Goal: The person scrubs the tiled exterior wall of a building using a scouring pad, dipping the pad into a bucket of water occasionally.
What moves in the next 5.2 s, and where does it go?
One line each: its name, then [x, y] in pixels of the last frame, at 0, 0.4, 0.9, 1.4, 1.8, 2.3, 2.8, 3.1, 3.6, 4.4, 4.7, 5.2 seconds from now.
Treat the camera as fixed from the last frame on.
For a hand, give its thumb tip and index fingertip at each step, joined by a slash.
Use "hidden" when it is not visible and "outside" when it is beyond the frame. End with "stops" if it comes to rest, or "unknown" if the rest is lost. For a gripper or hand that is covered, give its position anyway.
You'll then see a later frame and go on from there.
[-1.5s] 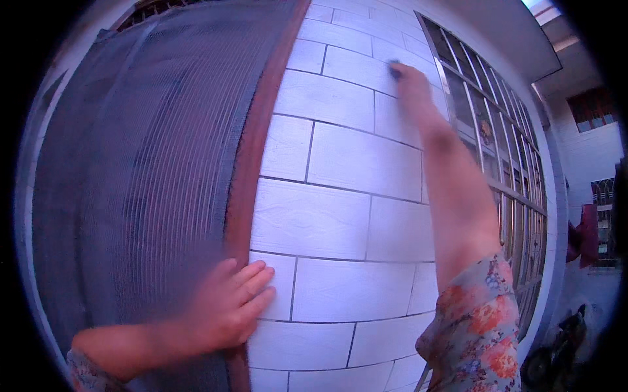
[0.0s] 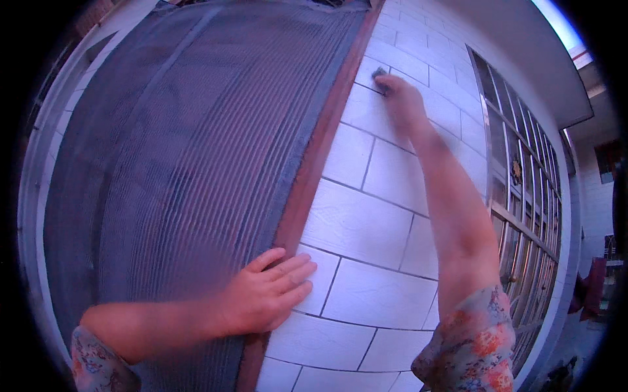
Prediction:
steel wool scouring pad: [380, 77] [429, 80] [429, 76] [417, 74] [359, 146] [360, 106] [387, 104] [405, 74] [397, 73] [386, 76] [401, 121] [443, 125]
left hand: [287, 302]/[306, 287] [305, 302]/[314, 291] [303, 303]/[312, 293] [305, 302]/[313, 293] [293, 294]/[304, 286] [298, 296]/[306, 288] [303, 298]/[309, 291] [307, 300]/[312, 292] [307, 300]/[312, 293] [299, 300]/[310, 292] [286, 302]/[303, 292] [284, 303]/[301, 292]
right hand: [397, 95]/[386, 81] [431, 89]/[426, 76] [426, 78]/[420, 70] [424, 85]/[415, 71] [381, 166]/[360, 152] [373, 123]/[361, 106] [403, 115]/[391, 102] [418, 88]/[406, 74] [410, 85]/[397, 71] [400, 91]/[385, 77] [415, 140]/[406, 121] [451, 137]/[444, 123]

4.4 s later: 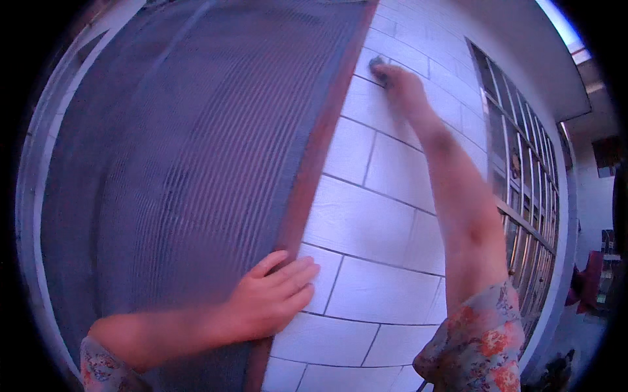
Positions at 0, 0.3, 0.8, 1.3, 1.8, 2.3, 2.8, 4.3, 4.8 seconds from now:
steel wool scouring pad: [378, 68] [394, 114] [438, 116] [448, 113] [443, 104] [424, 128] [434, 136] [413, 69] [420, 75]
left hand: [296, 299]/[307, 290] [284, 302]/[300, 290] [282, 302]/[298, 291] [284, 301]/[299, 291] [294, 302]/[302, 290] [438, 161]/[449, 143] [426, 146]/[429, 140] [412, 76]/[411, 75] [419, 80]/[417, 78]
right hand: [393, 83]/[377, 69] [409, 132]/[400, 113] [446, 129]/[438, 114] [458, 124]/[450, 112] [453, 119]/[443, 106] [427, 137]/[432, 121] [458, 182]/[463, 160] [490, 206]/[496, 200] [490, 205]/[494, 197]

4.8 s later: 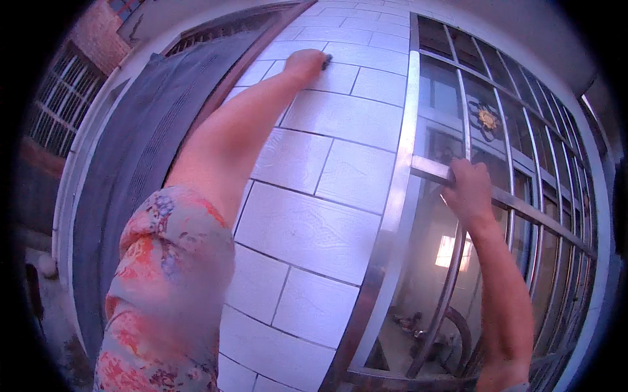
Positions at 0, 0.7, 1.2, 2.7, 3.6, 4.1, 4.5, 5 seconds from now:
steel wool scouring pad: [325, 62] [376, 75] [337, 64] [338, 143] [280, 296] [297, 245] [312, 176] [310, 181]
left hand: [324, 67]/[325, 66] [362, 74]/[364, 73] [328, 68]/[331, 66] [322, 152]/[334, 146] [270, 302]/[274, 299] [285, 249]/[292, 246] [297, 193]/[309, 181] [304, 208]/[312, 179]
right hand: [452, 187]/[456, 174] [449, 187]/[453, 173] [450, 185]/[454, 174] [456, 179]/[458, 160] [456, 176]/[458, 160] [457, 178]/[456, 157] stops

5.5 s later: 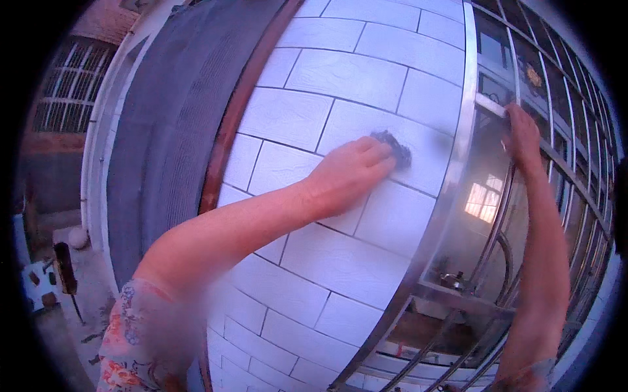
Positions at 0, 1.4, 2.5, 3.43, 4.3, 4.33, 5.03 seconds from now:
steel wool scouring pad: [394, 151] hidden [393, 170] [392, 170] [405, 142] [401, 159] [393, 151]
left hand: [376, 175]/[390, 164] [381, 158]/[386, 155] [378, 170]/[385, 169] [374, 175]/[383, 171] [385, 149]/[393, 146] [384, 162]/[392, 159] [374, 157]/[386, 151]
right hand: [513, 134]/[510, 107] [473, 269]/[475, 250] [467, 273]/[471, 256] [469, 275]/[470, 261] [467, 274]/[468, 264] stops

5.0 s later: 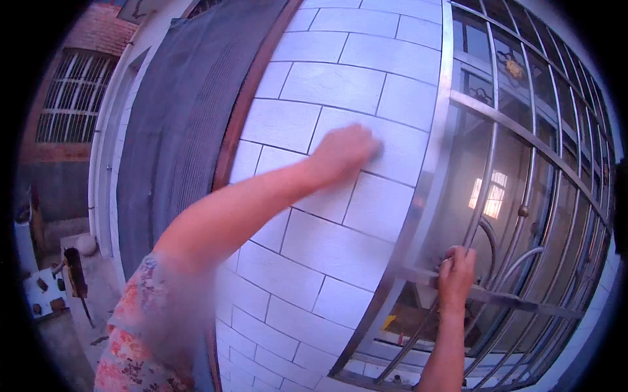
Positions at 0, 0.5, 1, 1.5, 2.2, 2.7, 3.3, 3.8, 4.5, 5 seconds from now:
steel wool scouring pad: [376, 149] [382, 128] [388, 102] [389, 116] [376, 139] [381, 129] [351, 245] [338, 284] [324, 294] [320, 312]
left hand: [359, 155]/[369, 149] [369, 129]/[376, 125] [377, 106]/[384, 103] [376, 119]/[384, 116] [360, 145]/[368, 140] [365, 133]/[373, 129] [337, 253]/[344, 250] [326, 294]/[332, 289] [317, 304]/[322, 301] [315, 327]/[319, 320]
right hand: [452, 261]/[453, 254] [452, 261]/[454, 255] [454, 263]/[454, 258] [455, 264]/[455, 259] [452, 261]/[453, 257] [452, 260]/[453, 256] [458, 255]/[458, 251] [458, 253]/[458, 249] [465, 245]/[466, 238] [467, 241]/[470, 234]

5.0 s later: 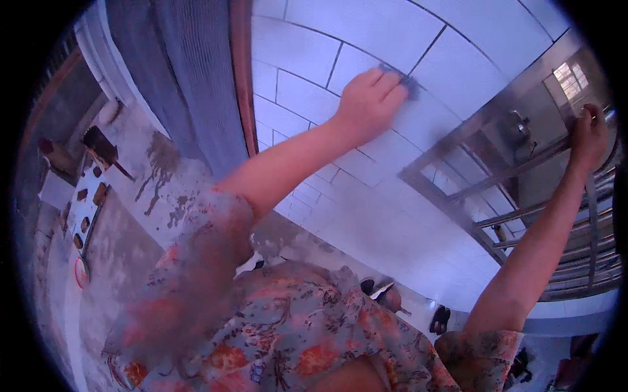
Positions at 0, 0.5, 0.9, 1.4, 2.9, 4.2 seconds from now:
steel wool scouring pad: [404, 84] [387, 129] [339, 98] [303, 93] [291, 141] [303, 113]
left hand: [393, 105]/[401, 95] [381, 143]/[386, 136] [337, 112]/[343, 102] [301, 107]/[308, 96] [295, 149]/[297, 141] [303, 129]/[301, 121]
right hand: [587, 108]/[590, 104] [588, 122]/[591, 116] [589, 120]/[591, 114] [581, 135]/[584, 130] unknown

